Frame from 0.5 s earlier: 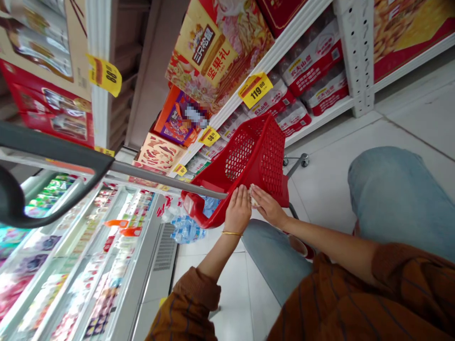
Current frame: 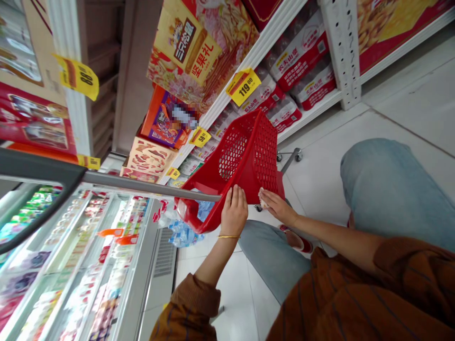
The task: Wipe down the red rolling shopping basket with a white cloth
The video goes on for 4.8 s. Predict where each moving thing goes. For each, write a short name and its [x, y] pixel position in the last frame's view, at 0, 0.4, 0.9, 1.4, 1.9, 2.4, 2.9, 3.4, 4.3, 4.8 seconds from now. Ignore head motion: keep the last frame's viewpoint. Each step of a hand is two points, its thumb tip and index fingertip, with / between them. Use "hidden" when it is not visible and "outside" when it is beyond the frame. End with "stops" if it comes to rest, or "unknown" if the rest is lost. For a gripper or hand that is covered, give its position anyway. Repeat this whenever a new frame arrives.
white cloth: [262, 199] [254, 195] [262, 199] [257, 193] [265, 197] [262, 191] [263, 191] [273, 193] [272, 188] [271, 182]
left hand: [244, 203]/[244, 190] [250, 200]/[250, 188] [249, 201]/[251, 189] [256, 200]/[254, 188] [256, 199]/[256, 190] [254, 192]/[255, 184] [254, 194]/[255, 185] [261, 197]/[262, 187] [262, 195]/[263, 187] [264, 191]/[266, 183]
right hand: [265, 205]/[258, 194] [256, 202]/[251, 189] [266, 204]/[258, 195] [261, 200]/[254, 187] [269, 202]/[262, 192] [265, 197]/[258, 186] [267, 197]/[260, 185] [276, 197]/[270, 187] [273, 195]/[270, 183] [273, 187]/[269, 176]

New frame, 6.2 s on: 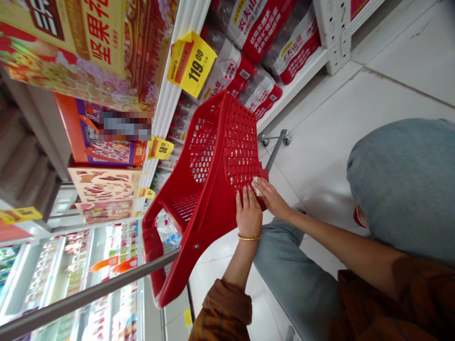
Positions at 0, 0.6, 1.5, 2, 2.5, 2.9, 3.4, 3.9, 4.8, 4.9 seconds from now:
white cloth: [256, 187] [269, 191] [256, 188] [261, 190] [243, 188] [249, 188] [256, 188] [231, 187] [244, 195] [234, 189]
left hand: [257, 203]/[254, 189] [255, 202]/[252, 191] [249, 204]/[247, 191] [247, 204]/[244, 191] [245, 205]/[241, 190] [245, 205]/[243, 191] [244, 206]/[242, 193] [235, 206]/[231, 190] [232, 209]/[230, 194] [231, 210]/[227, 192]
right hand: [260, 194]/[253, 182] [270, 194]/[264, 184] [261, 196]/[252, 185] [264, 195]/[257, 184] [250, 197]/[239, 186] [255, 196]/[245, 185] [261, 195]/[253, 183] [235, 196]/[225, 182] [249, 201]/[236, 192] [240, 193]/[227, 180]

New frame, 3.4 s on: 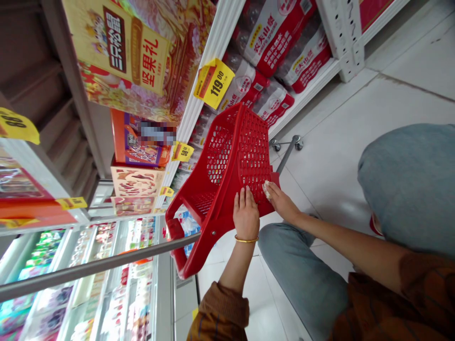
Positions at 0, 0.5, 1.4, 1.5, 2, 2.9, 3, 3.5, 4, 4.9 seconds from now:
white cloth: [267, 189] [244, 186] [255, 194] [246, 187] [240, 190] [231, 175] [231, 179] [249, 197] [245, 156] [248, 176]
left hand: [255, 204]/[253, 192] [247, 203]/[243, 189] [244, 206]/[242, 192] [243, 206]/[240, 190] [240, 206]/[237, 190] [233, 204]/[229, 187] [234, 204]/[230, 188] [239, 197]/[235, 182] [242, 179]/[239, 164] [245, 185]/[242, 170]
right hand: [271, 196]/[263, 184] [247, 194]/[239, 181] [259, 200]/[247, 190] [251, 192]/[241, 179] [247, 197]/[234, 187] [234, 180]/[224, 167] [235, 185]/[223, 172] [246, 199]/[235, 192] [248, 164]/[240, 150] [249, 184]/[239, 171]

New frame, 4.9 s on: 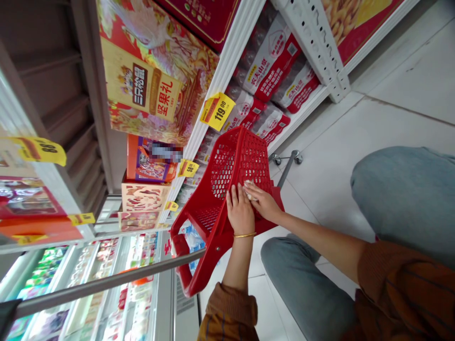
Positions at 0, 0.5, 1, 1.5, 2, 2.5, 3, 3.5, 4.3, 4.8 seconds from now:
white cloth: [250, 191] [259, 198] [253, 175] [256, 188] [263, 205] [257, 175] [261, 189] [267, 203] [262, 182] [264, 198]
left hand: [247, 200]/[244, 186] [252, 199]/[249, 186] [252, 188]/[250, 175] [254, 196]/[252, 182] [258, 204]/[256, 192] [258, 188]/[257, 177] [258, 190]/[258, 179] [257, 191]/[258, 180] unknown
right hand: [251, 199]/[241, 187] [260, 202]/[250, 192] [256, 182]/[247, 170] [256, 195]/[248, 184] [262, 206]/[253, 201] [259, 181]/[251, 170] [263, 195]/[254, 184] [270, 206]/[261, 201] [264, 186]/[258, 175] [266, 203]/[258, 192]

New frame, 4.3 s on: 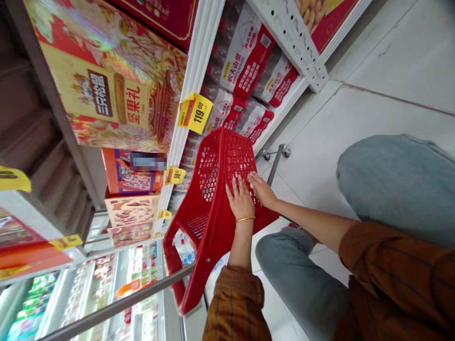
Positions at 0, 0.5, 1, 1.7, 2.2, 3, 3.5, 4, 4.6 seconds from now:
white cloth: [251, 182] [255, 198] [258, 200] [250, 164] [252, 175] [254, 172] [247, 170] [251, 180] [251, 173]
right hand: [254, 186]/[246, 176] [257, 203]/[248, 193] [261, 204]/[252, 199] [250, 168]/[242, 158] [253, 180]/[246, 170] [255, 175]/[249, 167] [249, 173]/[241, 163] [252, 184]/[242, 174] [252, 175]/[245, 169]

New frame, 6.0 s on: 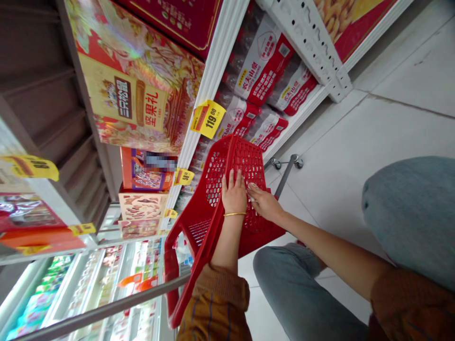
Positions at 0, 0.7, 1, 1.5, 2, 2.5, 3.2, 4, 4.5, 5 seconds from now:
white cloth: [251, 193] [243, 174] [243, 180] [245, 194] [246, 192] [236, 172] [242, 190] [241, 149] [241, 162] [243, 174]
left hand: [244, 187]/[245, 176] [240, 188]/[242, 176] [240, 188]/[241, 176] [239, 189]/[241, 177] [231, 187]/[237, 173] [231, 186]/[237, 172] [235, 182]/[238, 170] [234, 172]/[240, 158] [237, 171]/[240, 157] [238, 172]/[240, 161]
right hand: [254, 200]/[243, 190] [246, 177]/[236, 165] [245, 184]/[236, 174] [248, 198]/[240, 188] [248, 193]/[244, 196] [236, 178]/[227, 166] [244, 197]/[231, 191] [243, 155]/[236, 143] [241, 166]/[233, 155] [246, 177]/[234, 167]

